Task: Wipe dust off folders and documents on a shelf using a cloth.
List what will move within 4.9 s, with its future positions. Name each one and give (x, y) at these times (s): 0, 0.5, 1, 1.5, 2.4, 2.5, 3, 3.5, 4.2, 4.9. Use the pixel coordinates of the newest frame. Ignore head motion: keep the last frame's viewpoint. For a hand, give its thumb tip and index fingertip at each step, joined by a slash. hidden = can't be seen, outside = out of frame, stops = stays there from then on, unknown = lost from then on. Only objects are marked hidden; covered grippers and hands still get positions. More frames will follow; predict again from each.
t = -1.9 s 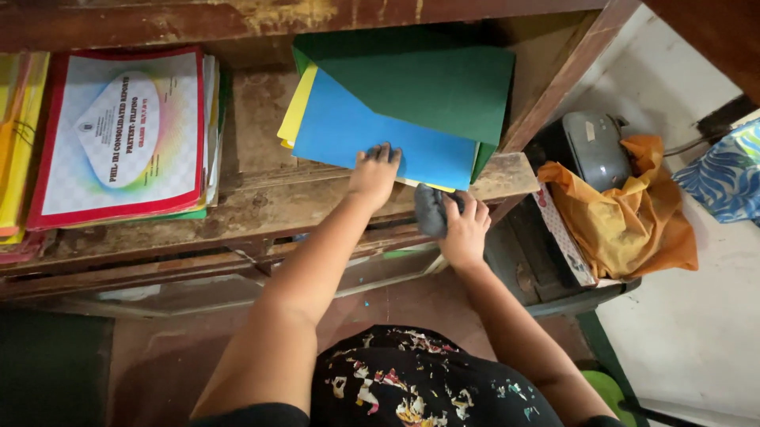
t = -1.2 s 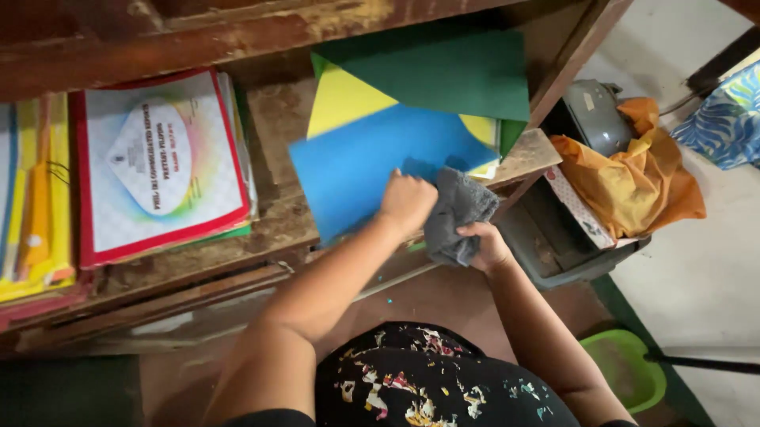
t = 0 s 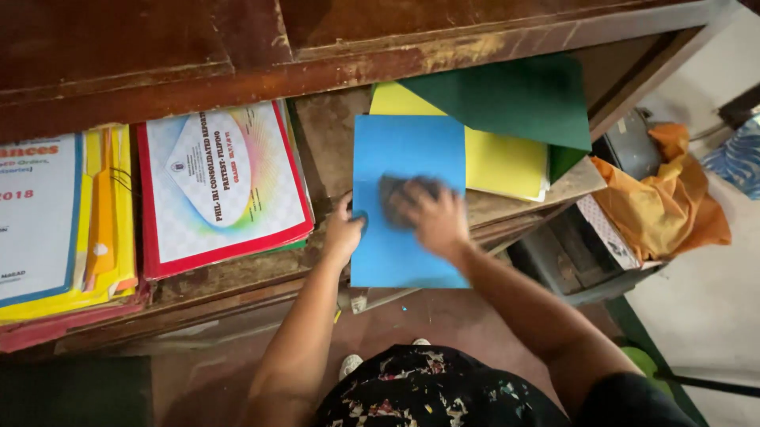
blue folder: (408, 199) (417, 194) (412, 191) (406, 190) (416, 192) (419, 195) (428, 205) (392, 203) (412, 193) (404, 203)
gray cloth: (406, 199) (358, 167) (392, 174) (440, 202) (405, 279) (440, 264) (511, 252) (471, 254) (495, 213) (432, 138)
left hand: (366, 221)/(356, 194) (366, 214)/(360, 201) (358, 209)/(353, 191) (348, 214)/(341, 193) (363, 220)/(356, 198) (365, 222)/(358, 201) (424, 235)/(421, 213) (442, 216)/(424, 207) (379, 230)/(356, 207) (365, 222)/(343, 196)
right hand: (419, 219)/(394, 199) (376, 188)/(348, 170) (402, 196)/(382, 175) (451, 227)/(435, 201) (427, 297)/(400, 274) (454, 287)/(432, 254) (523, 251)/(508, 247) (493, 237)/(474, 231) (507, 221)/(500, 212) (430, 173)/(430, 144)

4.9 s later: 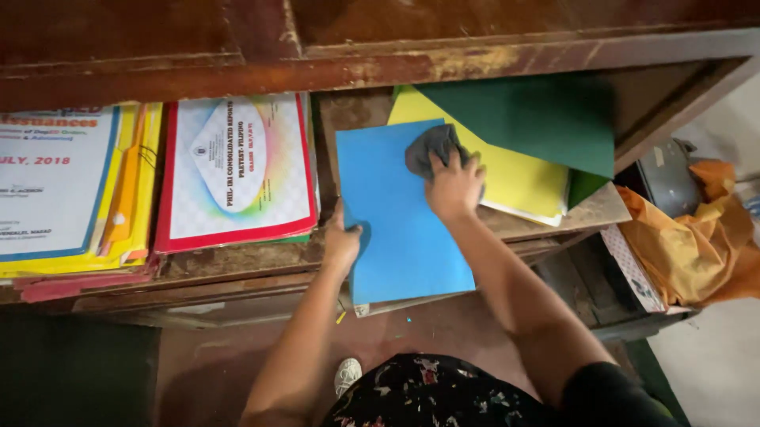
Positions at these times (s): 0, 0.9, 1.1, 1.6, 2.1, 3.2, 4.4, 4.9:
blue folder: (401, 211) (401, 201) (396, 198) (393, 199) (395, 203) (397, 198) (424, 217) (434, 213)
gray cloth: (433, 151) (347, 192) (365, 213) (362, 285) (398, 248) (371, 270) (449, 228) (508, 194)
left hand: (361, 227)/(342, 199) (351, 222)/(345, 206) (342, 224)/(335, 194) (344, 223)/(341, 206) (343, 221)/(341, 206) (340, 219)/(338, 207) (434, 256)/(418, 209) (332, 234)/(340, 206)
right hand: (428, 185)/(431, 156) (361, 215)/(350, 193) (381, 245)/(370, 221) (382, 300)/(367, 291) (417, 280)/(397, 260) (380, 285)/(363, 277) (427, 235)/(437, 207) (494, 213)/(485, 201)

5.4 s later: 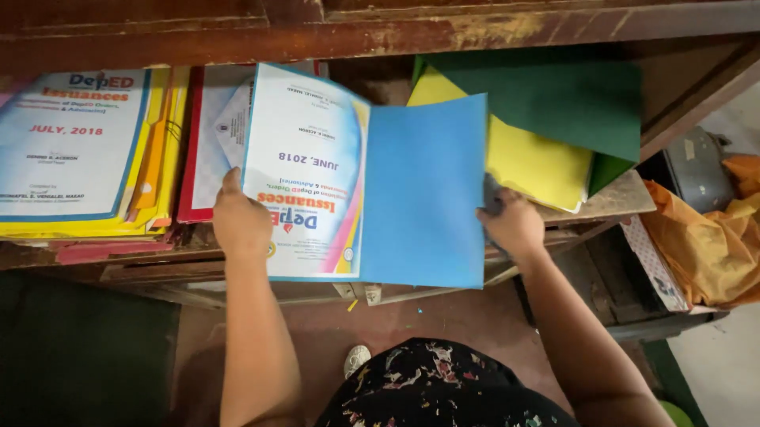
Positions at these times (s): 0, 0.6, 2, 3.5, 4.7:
blue folder: (374, 190) (386, 185) (375, 179) (356, 193) (387, 159)
gray cloth: (492, 202) (506, 203) (438, 125) (388, 161) (318, 104)
left hand: (244, 202)/(236, 173) (409, 249)/(412, 204) (399, 240)/(393, 196) (273, 201)/(251, 162) (297, 196)/(261, 159)
right hand: (479, 213)/(497, 200) (495, 204)/(516, 188) (443, 161)/(435, 131) (399, 196)/(395, 164) (339, 134)/(322, 117)

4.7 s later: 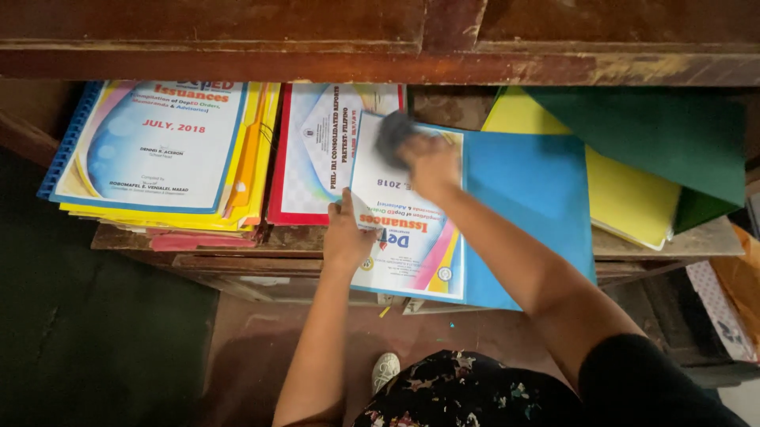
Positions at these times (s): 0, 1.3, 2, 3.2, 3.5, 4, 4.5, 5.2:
blue folder: (475, 208) (498, 238) (623, 277) (489, 205) (457, 216) (364, 147) (319, 124) (336, 139)
gray cloth: (398, 139) (410, 225) (656, 273) (550, 256) (502, 265) (401, 185) (343, 169) (364, 197)
left hand: (378, 236)/(344, 194) (391, 229)/(397, 223) (558, 250)/(536, 219) (426, 233)/(419, 213) (425, 232)/(385, 191) (352, 186)/(316, 145) (315, 176)/(318, 145) (325, 169)/(321, 147)
right hand: (415, 170)/(400, 151) (422, 260)/(426, 228) (652, 310)/(661, 279) (543, 256)/(554, 233) (494, 257)/(517, 221) (391, 218)/(426, 162) (321, 213)/(326, 148) (373, 232)/(350, 197)

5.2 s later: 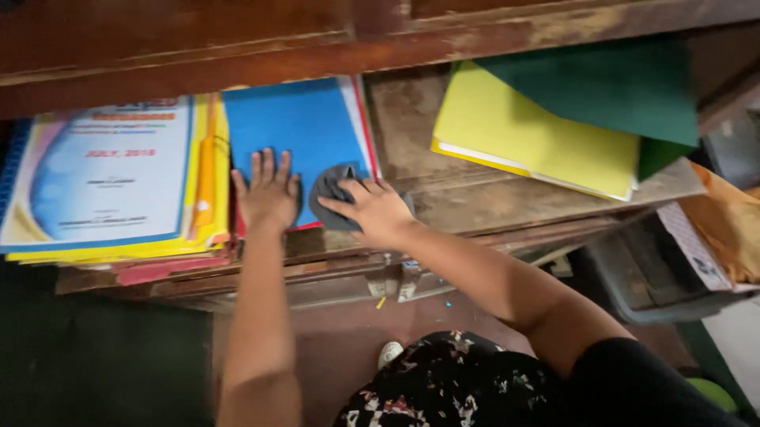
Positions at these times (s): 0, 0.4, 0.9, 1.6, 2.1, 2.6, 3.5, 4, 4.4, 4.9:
blue folder: (297, 142) (320, 176) (320, 176) (320, 176) (320, 176) (318, 149) (314, 163) (227, 170) (144, 181) (140, 176)
gray cloth: (338, 197) (479, 204) (635, 232) (629, 220) (538, 214) (374, 187) (404, 199) (296, 229) (198, 225) (152, 234)
left hand: (294, 176)/(285, 154) (408, 171)/(395, 150) (554, 214)/(563, 185) (550, 201)/(546, 188) (427, 195)/(415, 180) (320, 217)/(269, 211) (270, 217)/(248, 203) (157, 230)/(133, 214) (50, 240)/(9, 223) (125, 219)/(86, 199)
right hand: (355, 231)/(324, 200) (489, 233)/(476, 204) (635, 256)/(643, 223) (635, 240)/(642, 210) (540, 216)/(560, 179) (376, 215)/(388, 172) (393, 201)/(396, 182) (281, 235)/(284, 202) (191, 240)/(197, 197) (173, 276)/(138, 199)

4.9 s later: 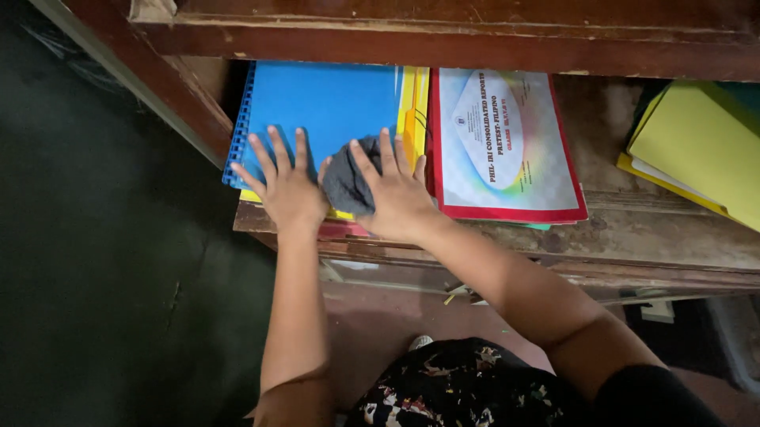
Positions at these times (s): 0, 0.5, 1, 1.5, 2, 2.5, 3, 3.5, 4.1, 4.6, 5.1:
blue folder: (318, 121) (314, 115) (311, 136) stops
gray cloth: (354, 178) (354, 183) (533, 184) (752, 262) outside (745, 333) (739, 325) outside (757, 344) (708, 320) outside
pale yellow folder: (707, 148) (707, 148) (707, 148) (707, 148) (733, 208) (713, 212) (696, 218) (670, 238) (659, 245) (684, 251) (662, 255)
left hand: (327, 158)/(299, 130) (327, 159)/(300, 126) (463, 206)/(456, 154) (685, 288)/(694, 253) (735, 270)/(759, 258) (676, 280)/(712, 263) (638, 256)/(675, 218) (672, 259)/(692, 239) (683, 271)/(706, 242) (733, 314)/(739, 283) (621, 254)/(608, 230)
right hand: (358, 220)/(353, 142) (365, 224)/(348, 159) (529, 225)/(535, 164) (730, 282)/outside outside (748, 328)/(727, 316) (755, 320)/(739, 320) outside (759, 317)/(739, 317) (726, 280)/(711, 281) outside/(750, 279)

